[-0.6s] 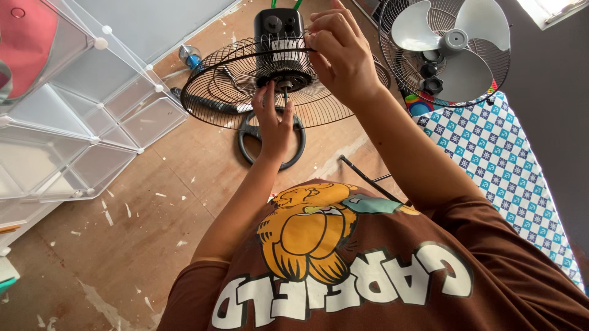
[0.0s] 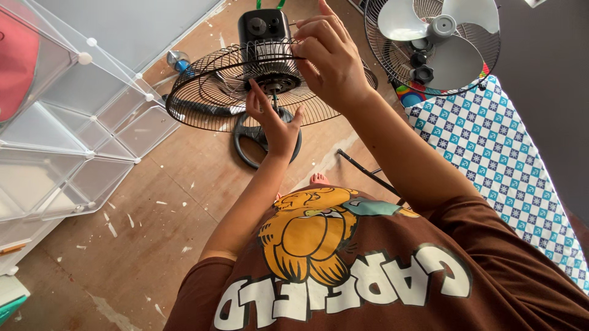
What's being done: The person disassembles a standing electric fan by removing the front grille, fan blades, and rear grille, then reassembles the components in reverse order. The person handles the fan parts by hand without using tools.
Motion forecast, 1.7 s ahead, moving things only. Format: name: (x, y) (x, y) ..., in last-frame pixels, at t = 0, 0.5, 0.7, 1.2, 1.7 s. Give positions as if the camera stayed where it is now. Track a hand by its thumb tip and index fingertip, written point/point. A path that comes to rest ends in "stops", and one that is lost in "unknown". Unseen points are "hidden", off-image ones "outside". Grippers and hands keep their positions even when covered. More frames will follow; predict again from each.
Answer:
black wire rear fan grille: (272, 85) (268, 85) (267, 85) (259, 97) (253, 102)
left hand: (301, 107)/(250, 82) (305, 103)/(249, 80) (306, 103)/(249, 81) (302, 109)/(246, 96) (294, 114)/(244, 103)
right hand: (293, 55)/(296, 52) (296, 87)/(303, 36) (306, 90)/(318, 35) (410, 65)/(439, 35) (420, 90)/(440, 73)

